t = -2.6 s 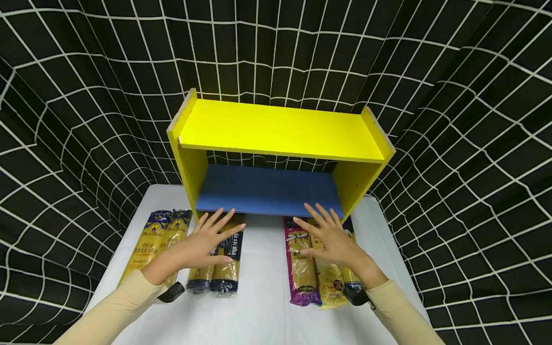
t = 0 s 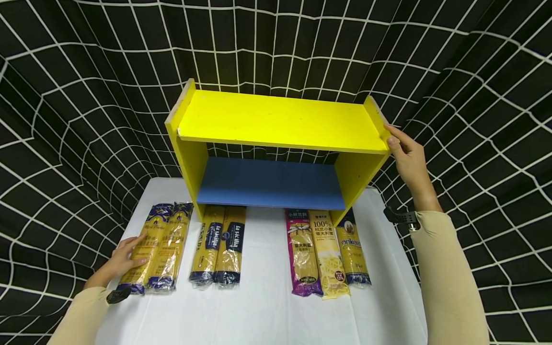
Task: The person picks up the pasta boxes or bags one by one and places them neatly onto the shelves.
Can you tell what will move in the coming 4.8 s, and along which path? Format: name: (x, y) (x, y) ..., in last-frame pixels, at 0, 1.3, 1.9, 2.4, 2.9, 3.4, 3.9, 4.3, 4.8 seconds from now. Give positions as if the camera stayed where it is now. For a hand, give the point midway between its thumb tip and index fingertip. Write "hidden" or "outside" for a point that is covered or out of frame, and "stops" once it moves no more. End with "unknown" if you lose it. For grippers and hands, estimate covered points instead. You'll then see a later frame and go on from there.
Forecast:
yellow spaghetti bag with blue ends: (146, 246) (146, 244) (146, 244) (147, 243) (147, 230) (146, 210) (141, 183) (137, 160) (134, 124)
left hand: (151, 247) (156, 244) (156, 244) (153, 242) (154, 230) (153, 208) (146, 180) (141, 156) (135, 119)

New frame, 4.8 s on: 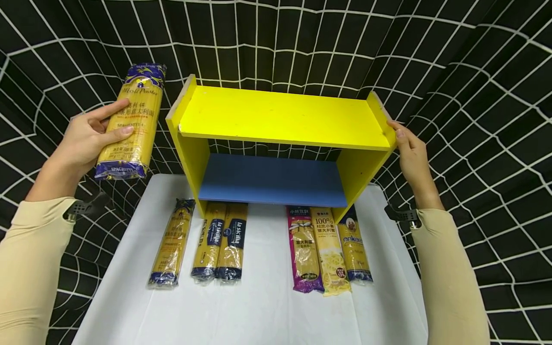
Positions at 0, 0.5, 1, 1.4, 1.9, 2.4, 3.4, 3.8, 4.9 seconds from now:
yellow spaghetti bag with blue ends: (134, 121) (161, 104) (186, 109) (196, 114) (201, 124) (200, 125) (200, 128) (198, 121) (197, 118)
left hand: (136, 115) (163, 97) (189, 100) (201, 106) (209, 113) (210, 118) (196, 146) (195, 138) (159, 154)

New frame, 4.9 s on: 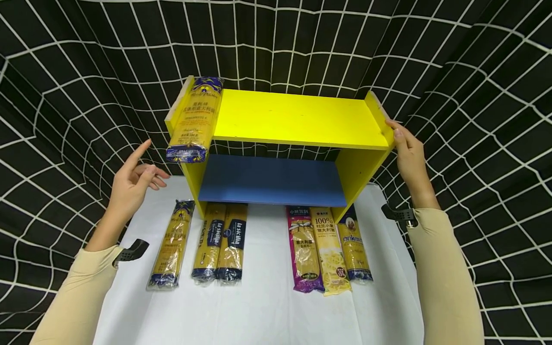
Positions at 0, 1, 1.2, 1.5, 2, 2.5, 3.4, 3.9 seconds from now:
left hand: (159, 155) (176, 235) (178, 236) (179, 235) (185, 232) (184, 232) (184, 229) (181, 224)

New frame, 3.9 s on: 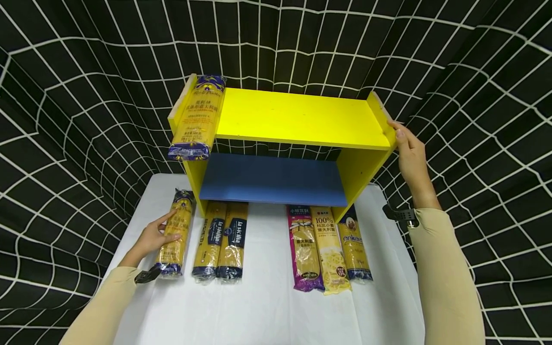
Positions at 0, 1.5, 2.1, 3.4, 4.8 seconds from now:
yellow spaghetti bag with blue ends: (175, 233) (151, 162) (140, 128) (194, 87) (253, 118)
left hand: (182, 223) (152, 151) (142, 116) (197, 63) (263, 99)

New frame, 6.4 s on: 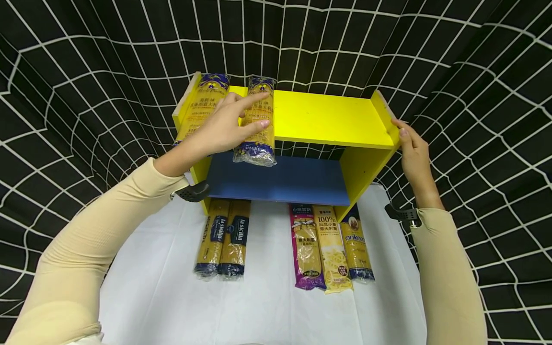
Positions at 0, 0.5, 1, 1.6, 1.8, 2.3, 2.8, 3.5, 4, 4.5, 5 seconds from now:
left hand: (274, 107) (267, 134) (265, 144) (266, 140) (267, 139) (267, 138) (240, 109) (153, 121) (186, 190) (211, 226) (213, 231)

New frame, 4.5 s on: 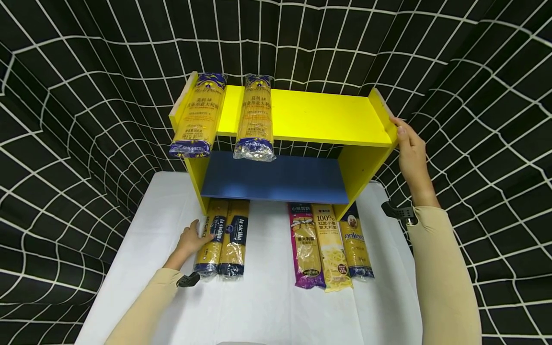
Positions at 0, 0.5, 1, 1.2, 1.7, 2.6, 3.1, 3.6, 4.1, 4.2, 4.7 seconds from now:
La Sicilia spaghetti bag with navy label: (211, 237) (211, 237) (212, 237) (213, 236) (212, 236) (212, 237) (210, 239) (212, 240) (209, 247) (205, 250) (189, 256)
left hand: (210, 227) (212, 232) (213, 235) (214, 237) (214, 236) (220, 229) (216, 232) (219, 231) (214, 242) (211, 245) (195, 251)

